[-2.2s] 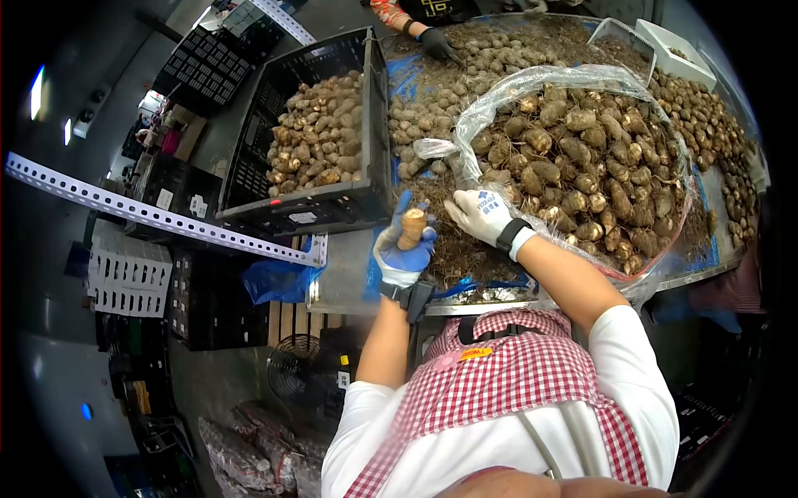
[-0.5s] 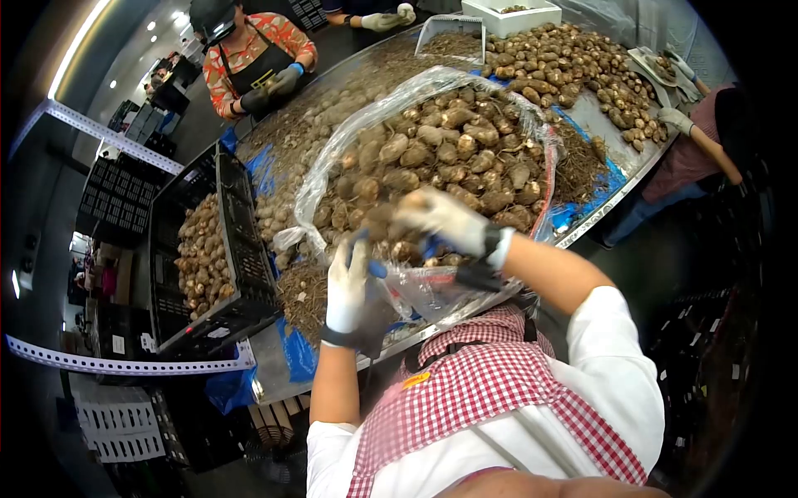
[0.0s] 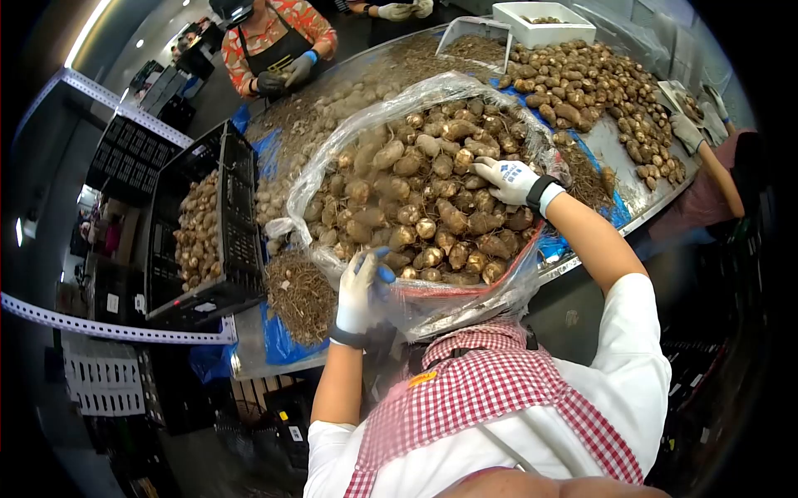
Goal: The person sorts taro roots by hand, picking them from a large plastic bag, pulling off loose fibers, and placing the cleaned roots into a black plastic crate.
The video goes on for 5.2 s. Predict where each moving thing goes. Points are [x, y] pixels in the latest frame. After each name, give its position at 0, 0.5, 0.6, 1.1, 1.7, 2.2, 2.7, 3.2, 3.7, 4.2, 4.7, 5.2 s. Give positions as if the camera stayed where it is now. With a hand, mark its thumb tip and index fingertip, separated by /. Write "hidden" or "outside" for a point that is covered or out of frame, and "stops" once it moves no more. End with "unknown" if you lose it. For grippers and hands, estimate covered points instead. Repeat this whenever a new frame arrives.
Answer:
oval brown taro root: hidden [355, 271] [348, 275] [314, 290] [284, 304] [284, 304] [284, 297] [284, 291] stops
left hand: [371, 253]/[383, 251] [330, 264]/[355, 253] [304, 271]/[318, 251] [286, 288]/[304, 293] [277, 295]/[293, 294] [268, 298]/[267, 282] [270, 284]/[286, 281] [279, 294]/[285, 281] [274, 299]/[287, 286] [281, 298]/[284, 285] [271, 295]/[284, 285] [278, 296]/[281, 283]
right hand: [492, 189]/[481, 168] [350, 275]/[349, 253] [318, 274]/[327, 268] [288, 296]/[296, 293] [282, 317]/[272, 294] [282, 306]/[289, 300] [286, 284]/[295, 271] [289, 277]/[297, 269] [277, 308]/[293, 298] [291, 305]/[297, 293] [292, 308]/[302, 295] [287, 303]/[303, 293]

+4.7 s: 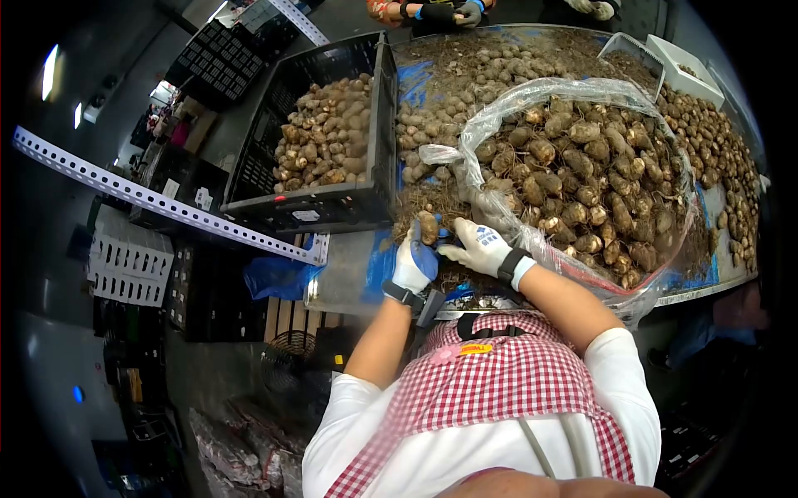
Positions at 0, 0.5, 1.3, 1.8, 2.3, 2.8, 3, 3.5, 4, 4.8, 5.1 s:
oval brown taro root: [428, 228] [435, 222] [440, 215] [448, 216] [445, 222] [447, 215] hidden hidden hidden hidden hidden
small metal scraping knife: hidden [454, 228] hidden hidden [431, 215] [477, 180] hidden hidden hidden hidden hidden
left hand: [415, 225]/[433, 219] [433, 229]/[439, 215] [436, 226]/[437, 201] [445, 229]/[432, 203] [446, 243]/[431, 207] [432, 224]/[445, 214] [459, 207]/[472, 198] [582, 166]/[579, 167] [571, 164]/[571, 172] [470, 177]/[485, 184] [433, 207]/[436, 216]
right hand: [446, 247]/[460, 236] [446, 239]/[458, 235] [458, 216]/[454, 217] [446, 236]/[455, 238] [452, 228]/[455, 223] [477, 212]/[473, 184] [483, 203]/[483, 198] [667, 148]/[654, 152] [654, 171]/[660, 156] [486, 177]/[490, 180] [450, 198]/[452, 212]

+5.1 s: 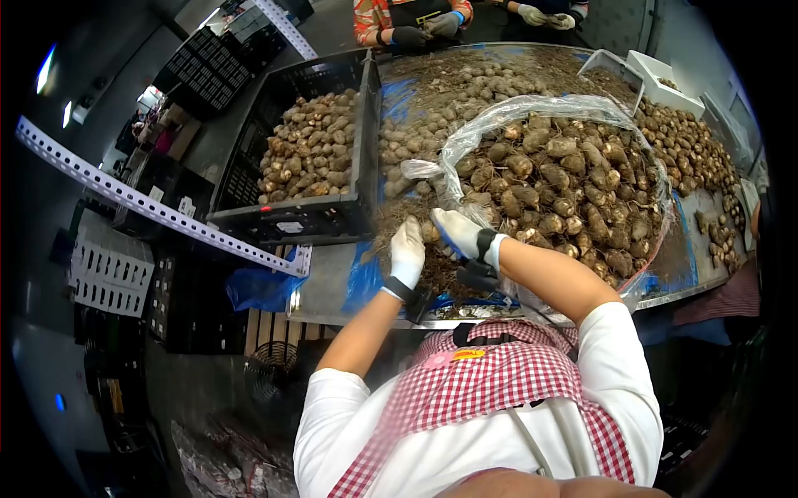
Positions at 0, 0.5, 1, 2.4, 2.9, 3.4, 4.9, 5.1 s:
elongated hairy taro root: [426, 232] [427, 245] [423, 238] [417, 239] [412, 238] [408, 224] [416, 239] [423, 246]
left hand: [414, 220]/[417, 229] [412, 227]/[414, 237] [414, 233]/[432, 244] [402, 211]/[410, 222] [407, 220]/[405, 224] [388, 222]/[389, 220] [419, 248]/[415, 220] [425, 256]/[423, 226]
right hand: [430, 211]/[433, 225] [423, 228]/[430, 251] [417, 246]/[423, 239] [420, 263]/[426, 259] [423, 250]/[431, 240] [422, 242]/[436, 241] [430, 237]/[424, 223] [432, 231]/[433, 224]

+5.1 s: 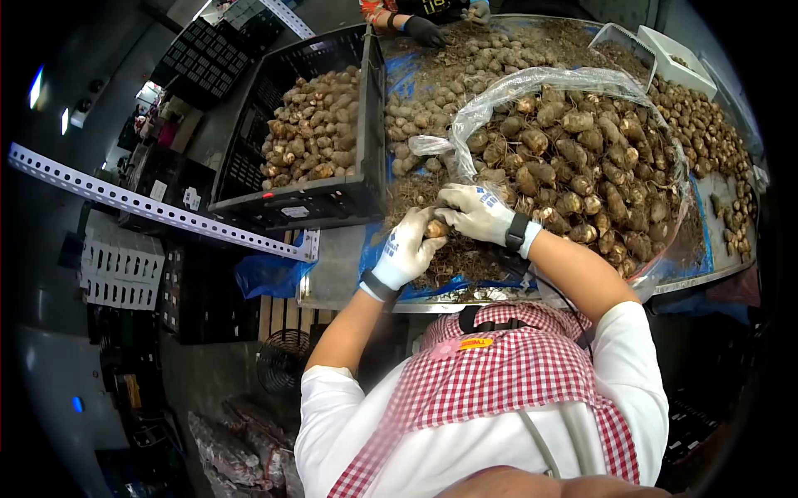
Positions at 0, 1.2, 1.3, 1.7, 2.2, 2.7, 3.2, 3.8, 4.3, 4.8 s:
brown taro root with pale end: hidden hidden [582, 109] [484, 189] [451, 208] [426, 222] [419, 224] [426, 217] [427, 204] [421, 205]
left hand: [438, 239]/[434, 207] [589, 135]/[578, 102] [597, 116]/[581, 102] [467, 173]/[495, 183] [398, 210]/[403, 206] [402, 206]/[415, 210] [410, 205]/[431, 218] [409, 211]/[426, 211] [418, 211]/[431, 206] [418, 221]/[426, 222]
right hand: [445, 212]/[446, 205] [673, 110]/[665, 117] [644, 116]/[637, 119] [489, 186]/[496, 177] [410, 217]/[416, 218] [429, 206]/[430, 227] [424, 227]/[434, 219] [433, 221]/[436, 212] [436, 207]/[438, 207] [446, 235]/[441, 222]

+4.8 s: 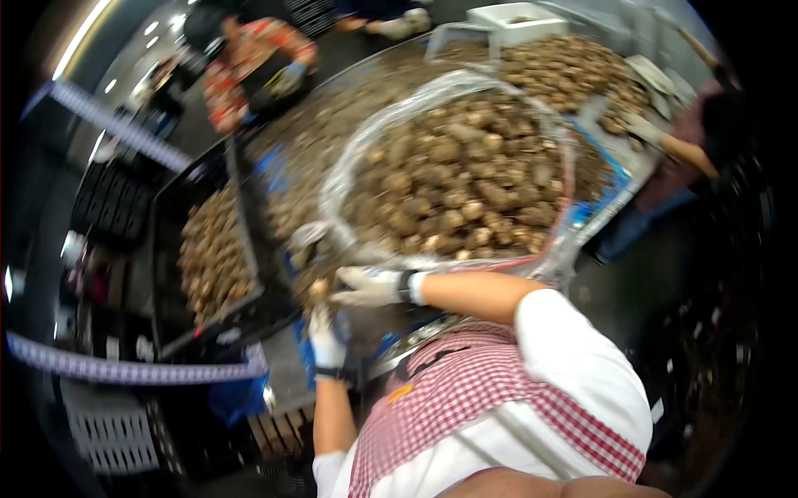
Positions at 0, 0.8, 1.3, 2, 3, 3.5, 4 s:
brown taro root with pale end: [319, 290] [339, 294] [353, 297] [332, 305] [316, 309] [322, 300] [323, 310]
left hand: [322, 305]/[331, 302] [364, 302]/[345, 293] [334, 291]/[334, 286] [320, 296]/[335, 302] [301, 306]/[321, 306] [309, 302]/[316, 298] [313, 300]/[332, 307]
right hand: [351, 307]/[340, 297] [339, 296]/[344, 280] [347, 282]/[343, 274] [330, 298]/[337, 295] [330, 280]/[344, 283] [331, 305]/[339, 300] [339, 311]/[346, 303]

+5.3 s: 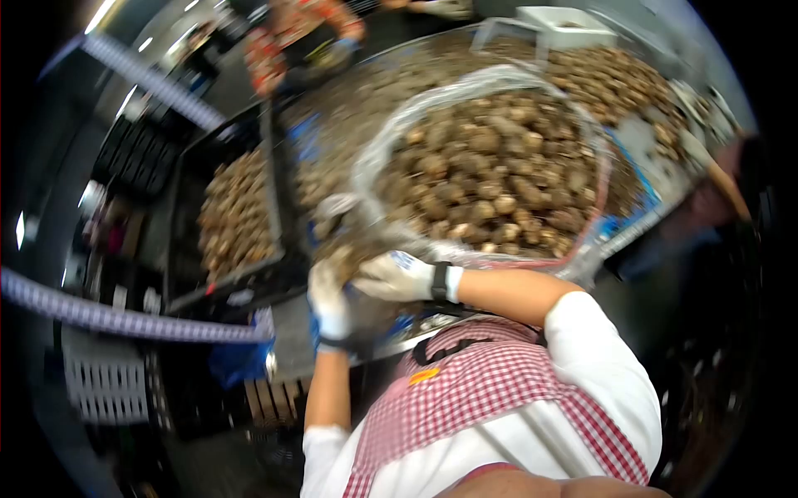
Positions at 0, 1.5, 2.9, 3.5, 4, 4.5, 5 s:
rough brown taro root: hidden [441, 204] [380, 264] [370, 252] hidden hidden hidden
left hand: [327, 268]/[334, 262] [416, 211]/[446, 218] [393, 263]/[377, 245] [360, 250]/[367, 243] [360, 257]/[369, 248] [351, 258]/[365, 258] [367, 269]/[357, 252]
right hand: [364, 292]/[370, 287] [444, 235]/[443, 216] [388, 246]/[379, 264] [373, 266]/[376, 254] [381, 268]/[375, 252] [372, 278]/[365, 267] [363, 258]/[366, 231]

